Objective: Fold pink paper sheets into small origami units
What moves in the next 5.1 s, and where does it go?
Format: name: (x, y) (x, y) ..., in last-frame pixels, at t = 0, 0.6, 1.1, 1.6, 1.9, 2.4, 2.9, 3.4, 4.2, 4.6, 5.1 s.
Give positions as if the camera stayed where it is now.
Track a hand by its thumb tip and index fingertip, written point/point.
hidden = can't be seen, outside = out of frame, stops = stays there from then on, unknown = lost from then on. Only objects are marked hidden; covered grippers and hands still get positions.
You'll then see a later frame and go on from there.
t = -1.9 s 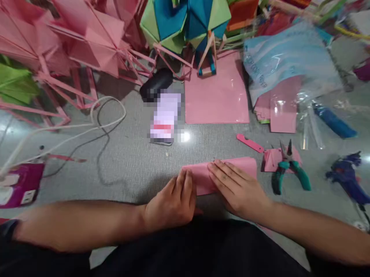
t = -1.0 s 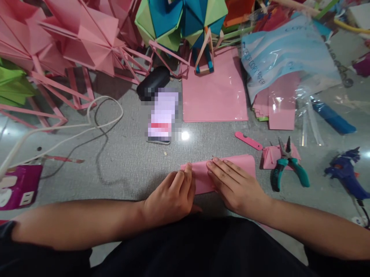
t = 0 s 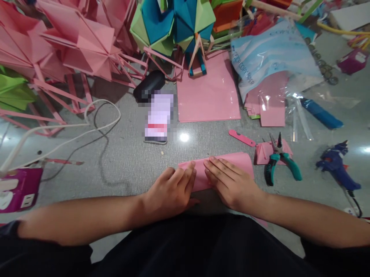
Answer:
pink paper sheet: (207, 173) (207, 174) (207, 173) (208, 174) (208, 174) (209, 175) (210, 175) (221, 175) (186, 171) (194, 162) (196, 162)
pink utility knife: (242, 138) (242, 138) (242, 138) (242, 138) (242, 138) (242, 138) (242, 138) (242, 138) (242, 138) (236, 134) (220, 148)
left hand: (200, 198)/(195, 171) (201, 198)/(195, 173) (184, 177)/(187, 170) (190, 181)/(193, 168) (194, 179)/(194, 172) (197, 178)/(197, 172) (198, 179)/(197, 171) (197, 180)/(196, 171) (208, 157)/(201, 144) (204, 170)/(205, 150) (203, 173)/(206, 150)
right hand: (216, 181)/(202, 172) (215, 182)/(204, 174) (212, 181)/(205, 174) (213, 182)/(204, 174) (213, 181)/(204, 175) (215, 183)/(197, 171) (214, 180)/(206, 164) (224, 177)/(237, 157) (214, 197)/(212, 188) (245, 137)/(239, 133) (228, 149)/(222, 149)

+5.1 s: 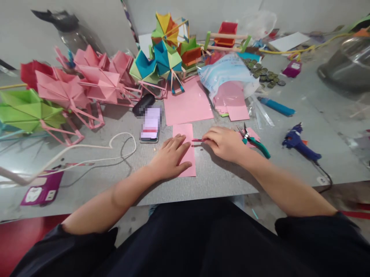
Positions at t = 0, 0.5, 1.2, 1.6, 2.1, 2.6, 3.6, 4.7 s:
pink utility knife: (199, 141) (196, 149) (197, 174) (200, 164) (198, 144) (203, 130) (204, 133) (189, 181)
left hand: (189, 163)/(190, 145) (193, 170)/(189, 140) (195, 174)/(188, 141) (191, 173)/(190, 144) unknown
right hand: (205, 140)/(202, 142) (202, 148)/(200, 152) (206, 171)/(207, 177) (205, 165)/(206, 169) (200, 146)/(202, 151) (205, 132)/(205, 137) (208, 135)/(206, 136) (193, 179)/(193, 181)

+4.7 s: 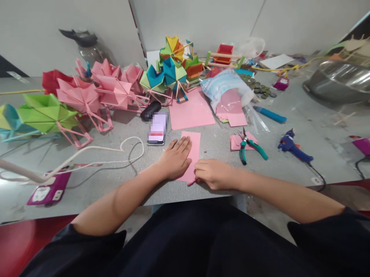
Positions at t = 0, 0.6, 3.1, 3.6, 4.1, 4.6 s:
pink paper sheet: (187, 160) (188, 159) (187, 160) (189, 161) (186, 156) (188, 152)
pink utility knife: (194, 182) (200, 154) (210, 127) stops
left hand: (190, 158)/(192, 143) (197, 176)/(191, 143) (182, 158)/(192, 150) (179, 156)/(191, 147) (173, 148)/(178, 140) (176, 146)/(177, 139)
right hand: (198, 179)/(198, 182) (203, 155)/(205, 161) unknown

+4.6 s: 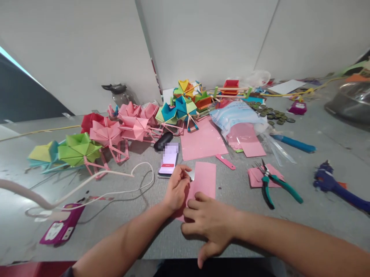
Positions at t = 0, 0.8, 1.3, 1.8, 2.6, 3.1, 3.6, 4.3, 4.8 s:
pink paper sheet: (201, 189) (218, 199) (210, 227) (209, 212) (209, 220) (210, 218) (210, 216) (216, 214) (215, 215)
left hand: (188, 181)/(190, 173) (207, 212)/(211, 198) (185, 191)/(182, 196) (194, 214)/(202, 203) (197, 219)/(204, 192) (195, 217)/(205, 191) unknown
right hand: (195, 275)/(188, 231) (231, 210)/(229, 216) (225, 180)/(224, 172) (215, 179)/(210, 175) (216, 173)/(215, 177) (217, 176)/(217, 181) (218, 179)/(215, 171) (220, 177)/(218, 179) (221, 178)/(220, 182)

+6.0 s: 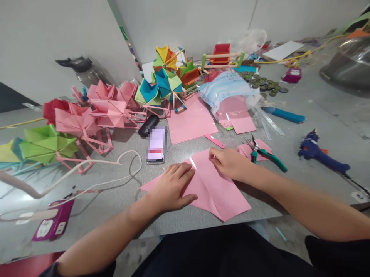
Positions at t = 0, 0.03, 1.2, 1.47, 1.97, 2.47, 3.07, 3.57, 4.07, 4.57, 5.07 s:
pink paper sheet: (203, 186) (204, 186) (201, 173) (201, 172) (204, 172) (187, 194) (196, 192) stops
left hand: (197, 196)/(197, 172) (197, 196)/(197, 172) (196, 186)/(198, 175) (197, 186)/(199, 177) (211, 206)/(201, 177) (171, 173)/(174, 167) (188, 171)/(189, 160) (189, 173)/(191, 165) (189, 172)/(192, 162) (190, 173)/(193, 164) (192, 174)/(195, 171)
right hand: (213, 159)/(210, 160) (213, 159)/(210, 160) (214, 159)/(211, 155) (215, 159)/(211, 156) (210, 156)/(210, 153) (229, 189)/(210, 151) (205, 152)/(203, 150) (207, 147)/(202, 142) (207, 149)/(203, 142) (211, 153)/(204, 147) (211, 157)/(206, 151)

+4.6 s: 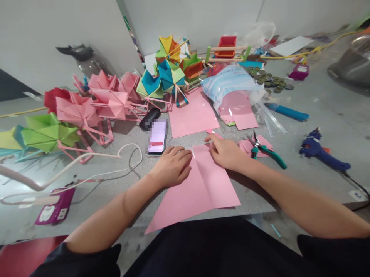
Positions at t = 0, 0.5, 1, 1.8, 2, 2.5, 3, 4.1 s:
pink paper sheet: (194, 186) (194, 185) (193, 185) (192, 186) (191, 189) (185, 197) stops
pink paper strip: hidden hidden hidden hidden hidden (212, 161) (262, 134) (238, 118)
left hand: (190, 167)/(193, 158) (191, 167)/(195, 165) (192, 170)/(193, 167) (194, 174)/(197, 174) stops
right hand: (211, 148)/(204, 141) (211, 152)/(206, 146) (210, 153)/(207, 146) (211, 155)/(208, 146) (212, 157)/(208, 148) (216, 155)/(209, 148) (263, 121)/(256, 120) (246, 112)/(240, 102)

